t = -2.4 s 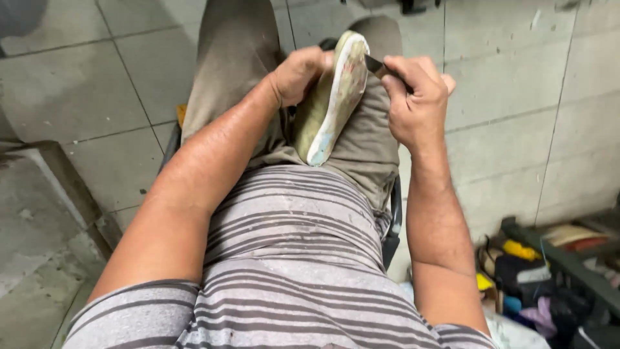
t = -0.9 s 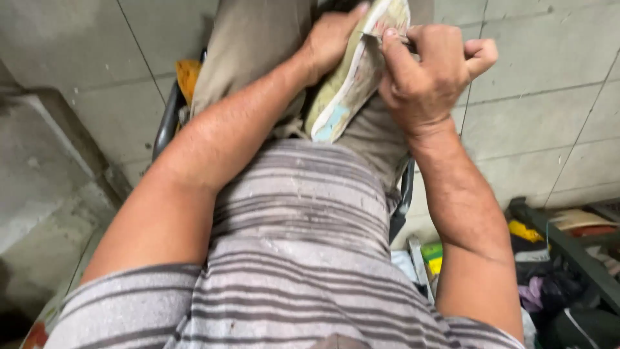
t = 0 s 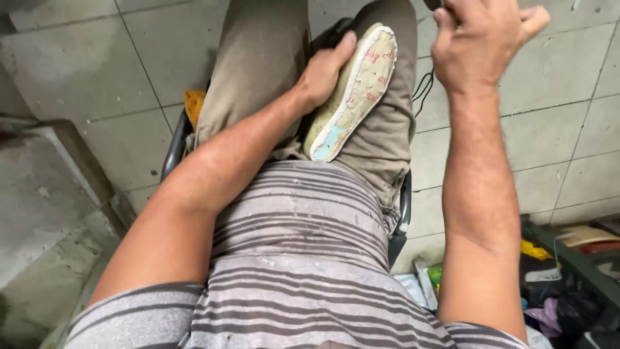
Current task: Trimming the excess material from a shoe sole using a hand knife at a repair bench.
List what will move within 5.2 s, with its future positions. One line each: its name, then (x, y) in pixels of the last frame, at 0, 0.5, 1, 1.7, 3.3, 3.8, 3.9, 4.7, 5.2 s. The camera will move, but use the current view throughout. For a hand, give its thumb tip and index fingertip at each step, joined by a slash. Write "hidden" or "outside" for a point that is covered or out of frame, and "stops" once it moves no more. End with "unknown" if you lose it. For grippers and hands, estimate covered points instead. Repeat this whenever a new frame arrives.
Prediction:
shoe last with red-printed sole and blue patch: (351, 94) (343, 86) (337, 93) outside outside hidden hidden hidden hidden
shoe last with white sole and dark strap: hidden hidden hidden hidden hidden outside (340, 35) (334, 74) (336, 74)
hand knife: (435, 4) (410, 60) (390, 84) (428, 38) hidden (351, 104) (408, 89) (390, 42) (384, 26)
left hand: (352, 38)/(365, 64) (344, 32)/(364, 67) (334, 37)/(352, 50) outside (215, 78)/(209, 59) outside (336, 9)/outside (323, 19)/(361, 34) (326, 20)/(360, 36)
right hand: (442, 15)/(437, 16) (413, 52)/(410, 63) (398, 94)/(392, 103) (369, 91)/outside unknown

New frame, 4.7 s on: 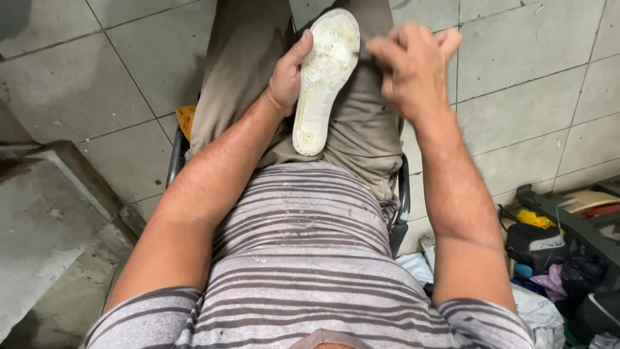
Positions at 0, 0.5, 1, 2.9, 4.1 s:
hand knife: (374, 50) (367, 36) (360, 21) (365, 139) (382, 70)
left hand: (308, 32)/(346, 41) (311, 33)/(345, 45) (319, 32)/(336, 65) unknown
right hand: (397, 52)/(370, 54) (389, 72)/(368, 58) (372, 27)/(356, 16) (370, 140)/(359, 136) (392, 77)/(381, 74)

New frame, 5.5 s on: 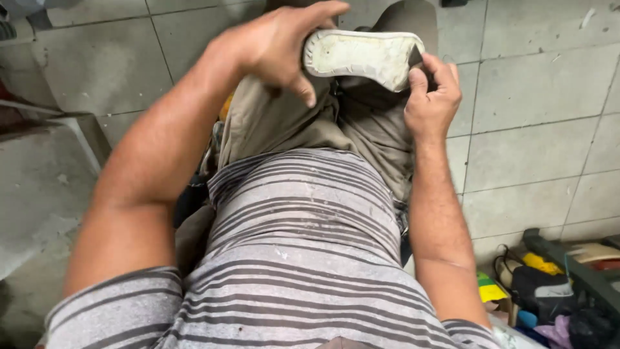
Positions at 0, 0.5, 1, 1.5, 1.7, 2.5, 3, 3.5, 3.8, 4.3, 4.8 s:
shoe last with white sole and dark strap: (362, 58) (344, 59) (343, 59) (351, 97) (360, 102) (362, 103) (361, 110) (367, 105) (366, 101) (364, 101) (361, 110)
hand knife: (418, 62) (343, 55) (360, 48) (431, 100) (425, 106) (399, 84) (389, 55) (414, 62) (419, 54) (458, 42) (451, 33)
left hand: (317, 105)/(347, 7) (335, 74)/(328, 38) (335, 69)/(328, 38) (321, 87)/(365, 54) (359, 69)/(390, 48) (389, 18)/(378, 46) (385, 41)/(376, 48) (394, 24)/(371, 40) (395, 24)/(378, 43) (393, 25)/(378, 43) (386, 36)/(373, 50)
right hand: (417, 71)/(421, 55) (351, 61)/(352, 47) (363, 58)/(364, 44) (429, 106)/(430, 94) (420, 105)/(419, 94) (418, 73)/(408, 83) (398, 55)/(391, 57) (418, 71)/(408, 63) (414, 56)/(414, 49) (491, 16)/(466, 33) (467, 5)/(444, 33)

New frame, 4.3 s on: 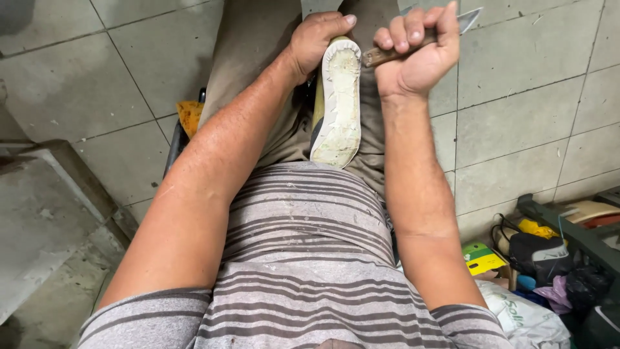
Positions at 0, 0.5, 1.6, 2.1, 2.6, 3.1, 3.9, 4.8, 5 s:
shoe last with white sole and dark strap: (337, 103) (336, 110) (337, 103) (339, 106) (337, 100) (329, 88) (300, 43) (305, 50) (305, 47)
hand knife: (422, 38) (414, 28) (347, 40) (375, 55) (370, 83) (397, 77) (318, 50) (319, 40) (308, 61)
left hand: (356, 20)/(343, 41) (352, 30)/(340, 46) (343, 54)/(341, 62) (355, 23)/(335, 39) (355, 17)/(349, 33) (312, 71)/(329, 31) (302, 77)/(286, 36) (297, 81)/(289, 49) (298, 78)/(283, 37)
right hand: (454, 7)/(430, 28) outside/(407, 29) (367, 28)/(354, 40) (365, 56)/(368, 49) (377, 84)/(371, 78) (390, 79)/(392, 68) (322, 65)/(319, 48) (327, 53)/(327, 38) (320, 54)/(318, 41)

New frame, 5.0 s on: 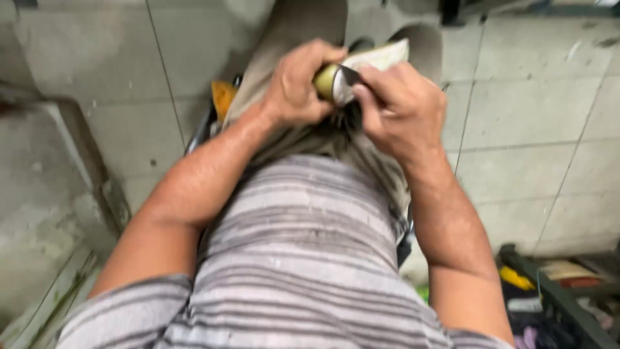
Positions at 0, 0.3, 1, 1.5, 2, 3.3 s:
shoe last with white sole and dark strap: (360, 70) (357, 68) (349, 46) (373, 116) (370, 128) (367, 126)
hand knife: (360, 82) (351, 74) (378, 28) (429, 100) (427, 73) (386, 142)
left hand: (345, 95)/(343, 56) (343, 96)/(343, 59) (343, 79)/(341, 43) (373, 85)/(401, 70) (391, 46)/(374, 66) (388, 61)/(368, 74)
right hand: (373, 79)/(374, 67) (360, 81)/(361, 66) (373, 51)/(381, 52) (428, 105)/(429, 89) (422, 74)/(425, 70) (386, 131)/(395, 142)

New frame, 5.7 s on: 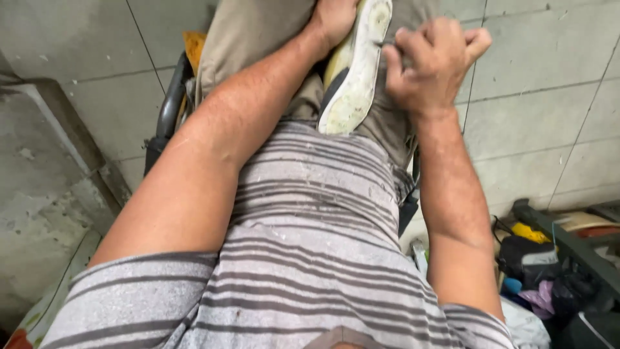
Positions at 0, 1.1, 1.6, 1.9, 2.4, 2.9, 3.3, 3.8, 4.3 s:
shoe last with white sole and dark strap: hidden hidden hidden (391, 33) (385, 21) (376, 38) (431, 7) (377, 87) outside
hand knife: (391, 46) (363, 89) (494, 69) (452, 74) (472, 65) (470, 59) (465, 37) (444, 45) outside
right hand: (387, 48)/(395, 48) (354, 91)/(366, 93) (486, 71)/(490, 66) (450, 80)/(458, 72) (456, 71)/(460, 68) (465, 56)/(470, 54) (421, 37)/(428, 33) (392, 93)/(399, 45) (470, 19)/outside

